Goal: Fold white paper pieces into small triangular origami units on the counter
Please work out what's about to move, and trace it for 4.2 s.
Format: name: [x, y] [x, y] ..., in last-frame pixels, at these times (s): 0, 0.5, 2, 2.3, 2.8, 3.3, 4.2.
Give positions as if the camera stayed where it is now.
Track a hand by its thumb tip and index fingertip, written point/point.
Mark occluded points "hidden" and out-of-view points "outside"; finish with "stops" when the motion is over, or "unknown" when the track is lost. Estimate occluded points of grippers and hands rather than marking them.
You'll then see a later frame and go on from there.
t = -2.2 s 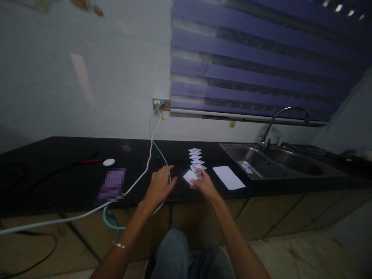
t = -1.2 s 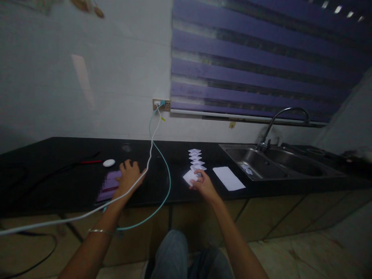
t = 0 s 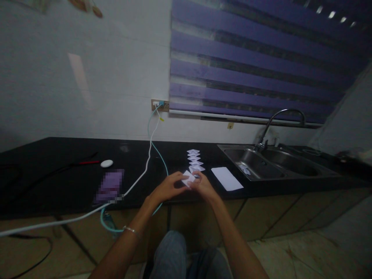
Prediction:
left hand: [188, 188]/[191, 179] [184, 182]/[187, 176] [183, 179]/[184, 174] [183, 178]/[184, 171] [184, 179]/[185, 171] [183, 178]/[184, 176] [185, 181]/[184, 183]

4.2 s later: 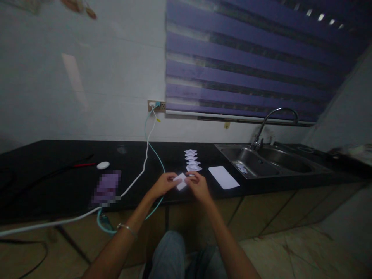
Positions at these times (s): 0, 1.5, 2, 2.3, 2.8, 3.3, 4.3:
left hand: [182, 180]/[181, 183] [179, 178]/[180, 173] [180, 179]/[182, 177] [179, 180]/[182, 175] [178, 179]/[180, 177] [181, 179]/[179, 187] [180, 180]/[178, 188]
right hand: [186, 180]/[186, 175] [186, 179]/[185, 175] [187, 179]/[187, 175] [187, 181]/[185, 177] [188, 180]/[185, 177] [188, 181]/[184, 179] [183, 183]/[182, 182]

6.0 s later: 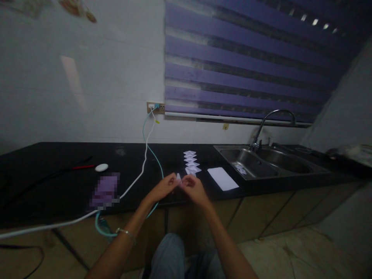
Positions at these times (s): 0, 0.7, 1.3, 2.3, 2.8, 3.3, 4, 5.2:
left hand: [180, 181]/[177, 184] [180, 182]/[180, 181] [181, 182]/[182, 185] [183, 188]/[186, 181] [181, 188]/[185, 181] [182, 187]/[187, 181] [177, 183]/[182, 176] [181, 183]/[183, 183]

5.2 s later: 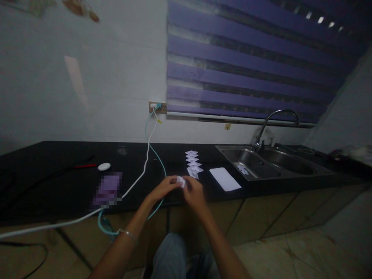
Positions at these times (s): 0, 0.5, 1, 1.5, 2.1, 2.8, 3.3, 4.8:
left hand: [183, 183]/[185, 183] [183, 187]/[180, 195] [182, 182]/[180, 190] [183, 182]/[180, 189] [183, 183]/[183, 191] [182, 179]/[180, 190] [182, 180]/[182, 183] [181, 179]/[180, 182]
right hand: [186, 186]/[182, 178] [183, 183]/[182, 187] [183, 182]/[181, 185] [184, 185]/[184, 191] [184, 182]/[183, 186] [186, 179]/[184, 187] [187, 179]/[184, 181] [183, 183]/[183, 184]

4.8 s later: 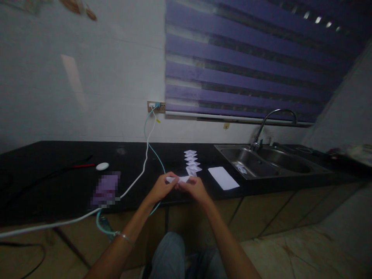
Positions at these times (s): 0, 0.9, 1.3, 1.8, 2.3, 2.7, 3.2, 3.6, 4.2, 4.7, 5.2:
small folded white origami paper: [179, 180] [182, 181] [180, 180] [179, 181] [181, 182] [181, 184] [181, 183] [182, 183] [180, 180] [179, 182] [179, 164]
left hand: [180, 178]/[178, 182] [182, 182]/[180, 191] [176, 174]/[178, 190] [178, 176]/[176, 189] [179, 179]/[177, 187] [181, 181]/[179, 188] [182, 180]/[179, 187] [181, 179]/[180, 187] [179, 178]/[178, 187] [179, 177]/[178, 186] [176, 173]/[178, 178]
right hand: [181, 182]/[182, 184] [184, 181]/[182, 184] [187, 178]/[183, 185] [185, 180]/[183, 187] [187, 183]/[185, 179] [183, 184]/[181, 182] [184, 181]/[185, 183] [183, 184]/[182, 181] [184, 182]/[180, 178] [183, 181]/[180, 180] [184, 165]/[180, 165]

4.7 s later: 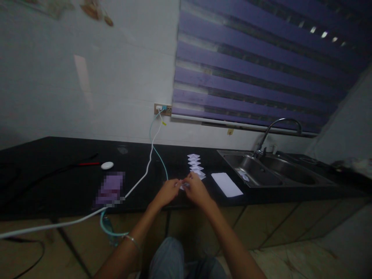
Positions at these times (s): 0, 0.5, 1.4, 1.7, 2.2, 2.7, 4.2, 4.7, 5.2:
small folded white origami paper: [183, 186] [183, 168] [182, 155] stops
white rectangular paper sheet: [227, 184] [227, 184] [227, 184] [227, 184] [224, 182] [226, 184] [187, 187] [187, 192] [189, 200]
left hand: [182, 181]/[181, 190] [180, 177]/[181, 182] [183, 184]/[183, 191] [183, 183]/[181, 191] [183, 184]/[182, 191] [184, 183]/[182, 190] [182, 183]/[184, 182] unknown
right hand: [186, 185]/[183, 184] [188, 169]/[184, 169] [187, 154]/[187, 153] [211, 176]/[217, 174] [222, 182]/[224, 183] [222, 181]/[226, 183] unknown

